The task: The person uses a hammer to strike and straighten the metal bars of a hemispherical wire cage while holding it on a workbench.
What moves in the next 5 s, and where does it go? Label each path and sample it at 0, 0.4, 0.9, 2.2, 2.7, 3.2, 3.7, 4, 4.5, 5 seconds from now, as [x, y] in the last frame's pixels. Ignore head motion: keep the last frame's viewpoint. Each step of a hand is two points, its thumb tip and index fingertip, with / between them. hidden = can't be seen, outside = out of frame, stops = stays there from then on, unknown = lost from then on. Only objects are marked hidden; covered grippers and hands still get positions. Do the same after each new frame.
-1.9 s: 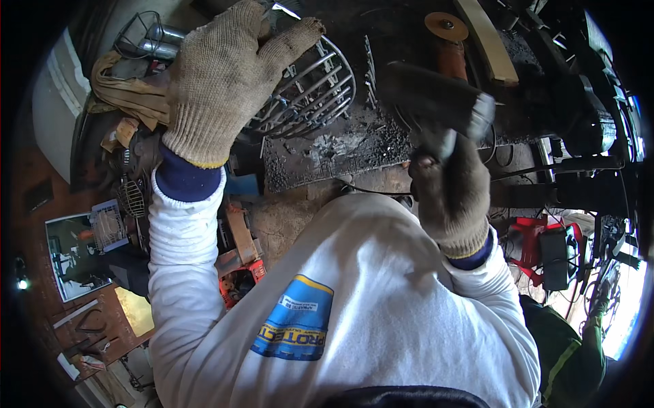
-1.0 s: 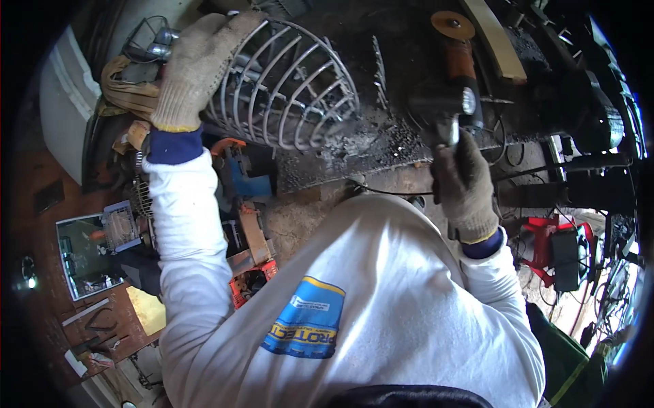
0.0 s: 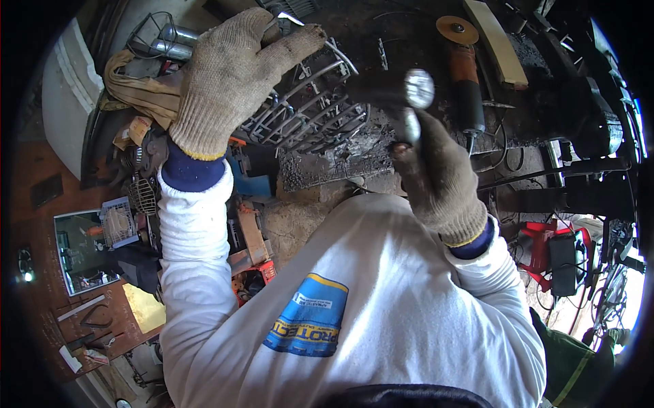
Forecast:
hemispherical wire cage: [305, 97] [302, 103] [287, 106] [287, 81] [305, 70] [307, 72] [294, 86] [291, 91] [287, 93] [316, 90]
metal-handled hammer: [403, 114] [494, 100] [376, 141] [433, 100] [488, 129] [486, 110] [424, 117] [410, 122] [364, 141] [439, 165]
left hand: [289, 49]/[305, 35] [296, 41]/[275, 42] [286, 35]/[283, 28] [247, 40]/[286, 22] [265, 36]/[306, 17] [301, 21]/[267, 28] [285, 35]/[273, 21] [281, 24]/[267, 22] [280, 34]/[313, 19] [319, 28]/[340, 19]
right hand: [399, 149]/[405, 112] [477, 133]/[468, 100] [391, 151]/[382, 134] [416, 141]/[409, 106] [428, 145]/[444, 108] [444, 138]/[453, 96] [419, 149]/[424, 123] [412, 145]/[414, 121] [378, 154]/[373, 134] [345, 153]/[333, 141]

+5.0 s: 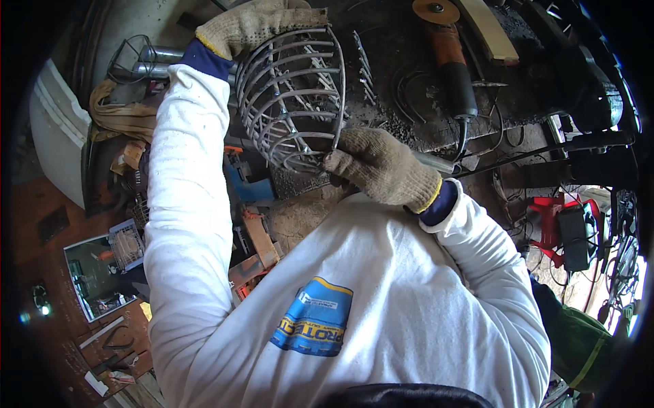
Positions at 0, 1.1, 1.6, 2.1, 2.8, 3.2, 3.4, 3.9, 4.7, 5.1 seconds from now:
hemispherical wire cage: [291, 97] [329, 83] [335, 99] [336, 102] [321, 84] [321, 84] [328, 94] [321, 79] [296, 76] [289, 68]
metal-handled hammer: [429, 160] [429, 160] [429, 160] [364, 147] [382, 44] [378, 58] [383, 48] [458, 73] [520, 120] [469, 88]
left hand: [287, 31]/[307, 18] [369, 52]/[372, 50] [382, 84]/[376, 57] [380, 94]/[382, 68] [303, 77]/[300, 69] [306, 86]/[297, 69] [355, 69]/[345, 33] [324, 64]/[305, 44] [278, 70]/[237, 79] [256, 63]/[216, 73]
right hand: [327, 161]/[316, 148] [310, 136]/[319, 141] [352, 162]/[354, 152] [407, 169]/[403, 149] [399, 62]/[409, 55] [390, 72]/[400, 64] [398, 72]/[405, 68] [446, 98]/[442, 79] [475, 139]/[471, 100] [461, 124]/[461, 85]

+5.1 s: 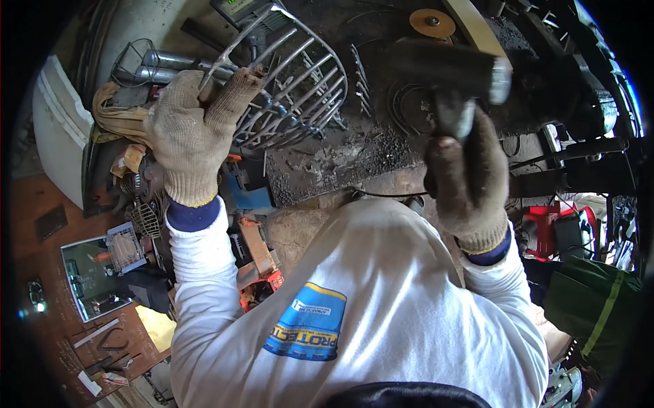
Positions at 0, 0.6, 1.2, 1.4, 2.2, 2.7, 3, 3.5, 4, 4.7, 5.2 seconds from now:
hemispherical wire cage: [286, 82] [265, 77] [277, 90] [282, 91] [270, 104] [274, 105] [274, 101] [268, 97] [273, 95] [273, 107] [290, 112]
metal-handled hammer: [454, 102] [446, 94] [422, 111] [423, 111] [357, 145] [360, 145] [405, 123] [455, 104] [408, 105] [451, 116] [426, 138]
left hand: [255, 77]/[216, 84] [204, 64]/[191, 74] [204, 65]/[204, 67] [207, 70]/[210, 70] [214, 59]/[217, 72] [243, 65]/[229, 81] [246, 86]/[220, 95] [253, 90]/[217, 102] [243, 91]/[208, 101] [216, 88]/[203, 94] [241, 77]/[233, 76]
right hand: [449, 136]/[450, 97] [437, 128]/[438, 92] [416, 141]/[414, 123] [417, 140]/[411, 122] [376, 161]/[367, 138] [382, 158]/[379, 141] [400, 153]/[406, 119] [441, 145]/[439, 96] [410, 144]/[407, 107] [435, 154]/[435, 108] [395, 160]/[402, 122]

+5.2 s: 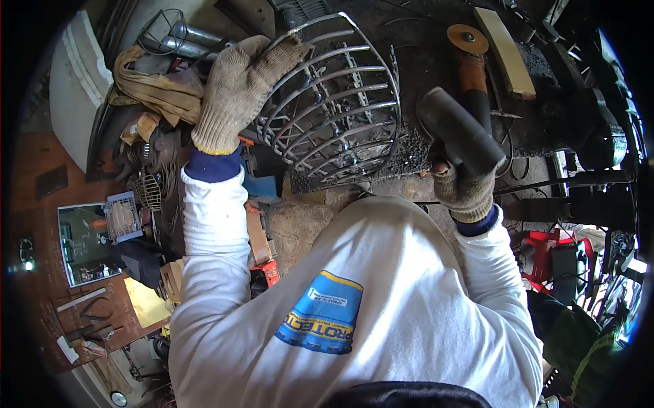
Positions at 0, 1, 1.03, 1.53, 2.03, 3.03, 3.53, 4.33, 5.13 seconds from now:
hemispherical wire cage: [329, 99] [314, 89] [313, 90] [308, 95] [314, 98] [328, 108] [326, 93] [330, 84] [278, 100]
metal-handled hammer: [457, 143] [424, 136] [419, 137] [382, 149] [401, 164] [401, 164] [401, 164] [401, 164] [399, 154]
left hand: [290, 54]/[277, 53] [259, 44]/[257, 46] [259, 44]/[257, 46] [267, 46]/[264, 49] [270, 62]/[269, 49] [284, 60]/[289, 63] [243, 68]/[256, 67] [270, 110]/[282, 90] [258, 127]/[254, 105]
right hand: [425, 160]/[437, 125] [422, 155]/[426, 146] [420, 158]/[424, 147] [390, 162]/[391, 141] [388, 152]/[389, 129] [401, 104]/[371, 108] [424, 104]/[387, 101] [422, 67]/[403, 54] [413, 176]/[419, 164]

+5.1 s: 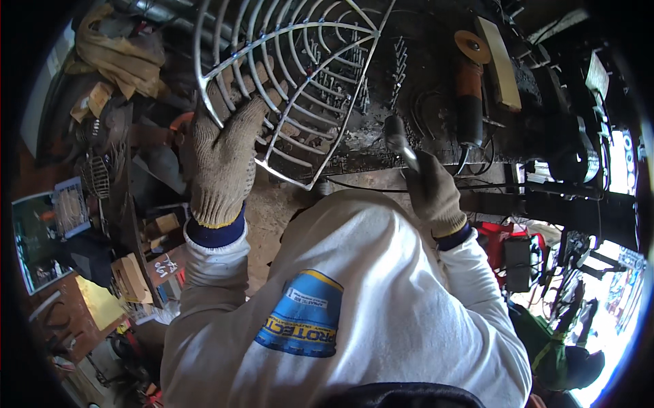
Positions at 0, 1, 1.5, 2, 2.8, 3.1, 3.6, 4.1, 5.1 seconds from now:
hemispherical wire cage: [288, 71] [322, 77] [335, 66] [373, 91] [402, 111] [403, 111] [395, 116] stops
metal-handled hammer: [406, 151] [417, 137] [405, 141] [423, 158] [398, 169] [410, 176] [417, 169] [406, 168] [420, 173]
left hand: [257, 102]/[254, 73] [276, 107]/[266, 66] [294, 69]/[298, 41] [322, 88]/[327, 68] [361, 111]/[358, 93] [363, 110]/[357, 98] [356, 112]/[357, 99] [357, 116]/[354, 100] [357, 112]/[360, 101]
right hand: [405, 171]/[410, 159] [410, 159]/[411, 146] [404, 160]/[403, 151] [417, 176]/[410, 168] [391, 191]/[394, 180] [395, 189]/[400, 180] [406, 188]/[401, 180] [401, 189]/[393, 185] [412, 190]/[401, 189]

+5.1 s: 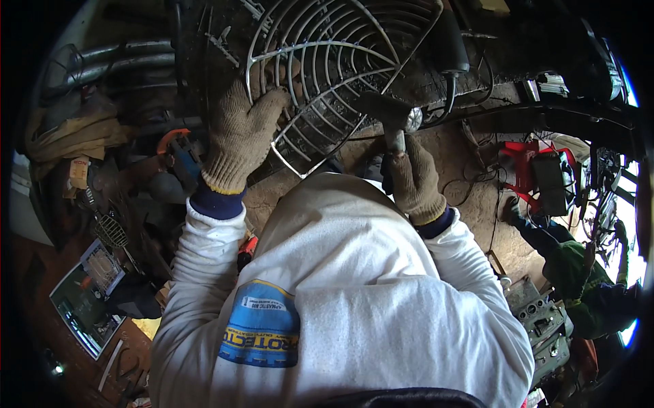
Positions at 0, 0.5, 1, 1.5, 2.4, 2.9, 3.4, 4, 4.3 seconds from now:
hemispherical wire cage: [332, 69] [329, 67] [328, 65] [314, 75] [308, 50] [299, 55] [279, 57] [292, 67] [321, 70]
metal-handled hammer: [393, 133] [396, 142] [397, 136] [440, 110] [462, 43] [442, 118] [450, 146] [412, 119] [414, 117]
left hand: [285, 87]/[286, 72] [281, 90]/[283, 72] [278, 89]/[283, 70] [250, 83]/[253, 57] [223, 132]/[232, 99] [278, 149]/[276, 112] [266, 135]/[259, 86] [260, 144]/[247, 101] [264, 143]/[253, 93]
right hand: [393, 152]/[384, 149] [395, 154]/[386, 141] [398, 150]/[385, 147] [414, 133]/[415, 115] [423, 61]/[430, 39] [431, 145]/[431, 108] [410, 158]/[413, 130] [409, 148]/[407, 124] [402, 147]/[404, 119]

